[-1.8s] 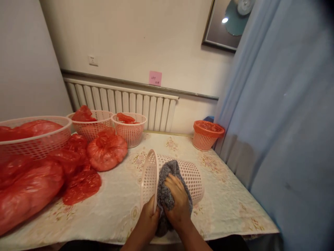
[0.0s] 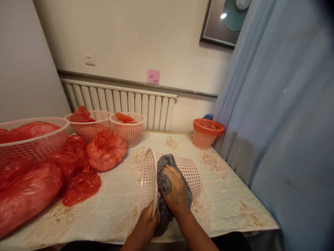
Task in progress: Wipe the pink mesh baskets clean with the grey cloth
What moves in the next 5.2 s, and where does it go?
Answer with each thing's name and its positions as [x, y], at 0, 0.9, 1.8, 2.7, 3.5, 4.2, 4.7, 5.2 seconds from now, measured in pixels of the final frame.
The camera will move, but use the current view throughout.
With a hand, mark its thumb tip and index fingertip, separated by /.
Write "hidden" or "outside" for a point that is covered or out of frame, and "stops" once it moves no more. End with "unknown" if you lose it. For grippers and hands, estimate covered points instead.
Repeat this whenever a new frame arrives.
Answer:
grey cloth: [168, 191] [188, 193] [173, 192] [169, 193] [180, 192] [171, 194] [193, 179] [192, 195]
left hand: [161, 209]/[167, 197] [163, 197]/[165, 188] [163, 195]/[166, 186] [164, 209]/[167, 196] [165, 204]/[168, 193] [166, 208]/[169, 194] [163, 206]/[166, 200] [151, 187]/[151, 183]
right hand: [165, 186]/[161, 170] [190, 187]/[193, 175] [175, 179]/[172, 166] [166, 188]/[163, 171] [182, 177]/[182, 164] [170, 190]/[166, 174] [191, 161]/[189, 159] [196, 189]/[197, 178]

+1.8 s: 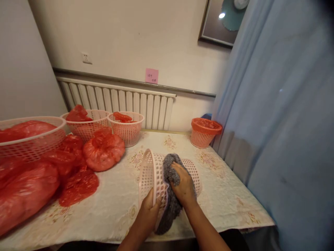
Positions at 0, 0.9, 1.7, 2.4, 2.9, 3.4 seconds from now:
grey cloth: [172, 191] [167, 192] [178, 191] [170, 193] [191, 178] [191, 194]
left hand: [161, 194]/[164, 185] [162, 208]/[166, 195] [163, 203]/[167, 193] [165, 207]/[167, 194] [162, 205]/[164, 199] [150, 186]/[149, 182]
right hand: [173, 178]/[171, 165] [164, 187]/[161, 170] [180, 176]/[180, 163] [168, 189]/[164, 173] [189, 160]/[188, 158] [195, 188]/[195, 177]

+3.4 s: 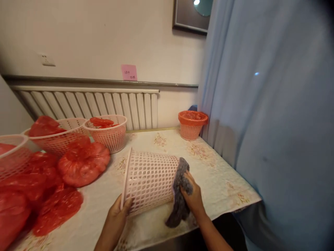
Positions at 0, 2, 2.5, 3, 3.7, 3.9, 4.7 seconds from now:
pink mesh basket: [153, 181] [147, 182] [146, 182] [153, 181] [162, 181] [166, 186] [158, 184]
grey cloth: [180, 193] hidden [177, 208] [172, 200] [196, 203] [202, 208] [167, 215]
left hand: [133, 196]/[134, 191] [122, 196]/[124, 194] [136, 204]/[140, 203] unknown

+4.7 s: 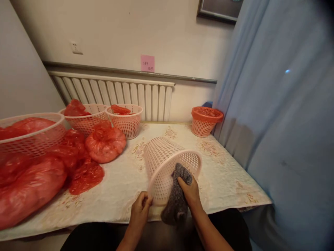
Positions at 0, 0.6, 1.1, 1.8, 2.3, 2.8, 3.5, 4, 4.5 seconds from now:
pink mesh basket: [170, 169] [174, 173] [189, 193] [186, 190] [184, 184] [186, 187] [183, 184] [183, 182] [188, 185]
grey cloth: [177, 195] [180, 198] [175, 190] [170, 181] [169, 168] [164, 164] [169, 173] [166, 178] [171, 166]
left hand: [152, 196]/[151, 203] [155, 195]/[152, 203] [157, 177]/[150, 188] [154, 174]/[150, 184] [151, 170]/[149, 156] [154, 171]/[154, 157] [150, 172]/[148, 158] [150, 172]/[147, 158] [154, 172]/[152, 158]
right hand: [179, 178]/[182, 170] [175, 180]/[171, 173] unknown

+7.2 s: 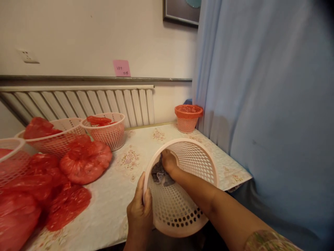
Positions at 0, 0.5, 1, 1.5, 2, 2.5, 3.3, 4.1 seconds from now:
pink mesh basket: [181, 186] [179, 182] [179, 183] [171, 178] [177, 179] [172, 175] [176, 182] [171, 171]
grey cloth: [162, 172] [161, 178] [164, 171] [161, 184] [144, 160] [177, 145] [204, 184] [194, 186]
left hand: [146, 189]/[142, 174] [145, 186]/[140, 172] [146, 186]/[142, 171] [138, 182]/[132, 169] [144, 183]/[147, 180] [139, 182]/[133, 171] [141, 182]/[139, 175] [145, 183]/[146, 191]
right hand: [161, 155]/[162, 153] [154, 169]/[156, 166] [168, 159]/[166, 154] [157, 174]/[146, 173] [135, 186]/[127, 183] [177, 136]/[170, 127] [213, 172]/[221, 162] [204, 174]/[210, 167]

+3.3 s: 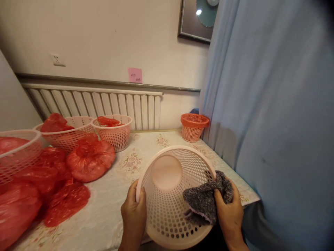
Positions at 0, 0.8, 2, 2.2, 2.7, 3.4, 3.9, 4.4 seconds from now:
pink mesh basket: [177, 193] [173, 181] [176, 180] [175, 179] [176, 180] stops
grey cloth: [207, 199] [195, 199] [187, 190] [181, 177] [156, 191] [161, 170] [167, 193] [161, 163]
left hand: [142, 188]/[140, 180] [146, 189]/[145, 198] [149, 189]/[148, 199] [148, 188]/[148, 198] [148, 189]/[147, 199] [150, 191]/[149, 200] [146, 192]/[144, 203] [149, 187]/[147, 197]
right hand: [217, 187]/[226, 178] [206, 188]/[214, 182] [197, 200]/[183, 182] [189, 188]/[181, 170] [153, 171]/[149, 169] [163, 157]/[161, 153] [176, 199]/[172, 200] [167, 159]/[161, 156]

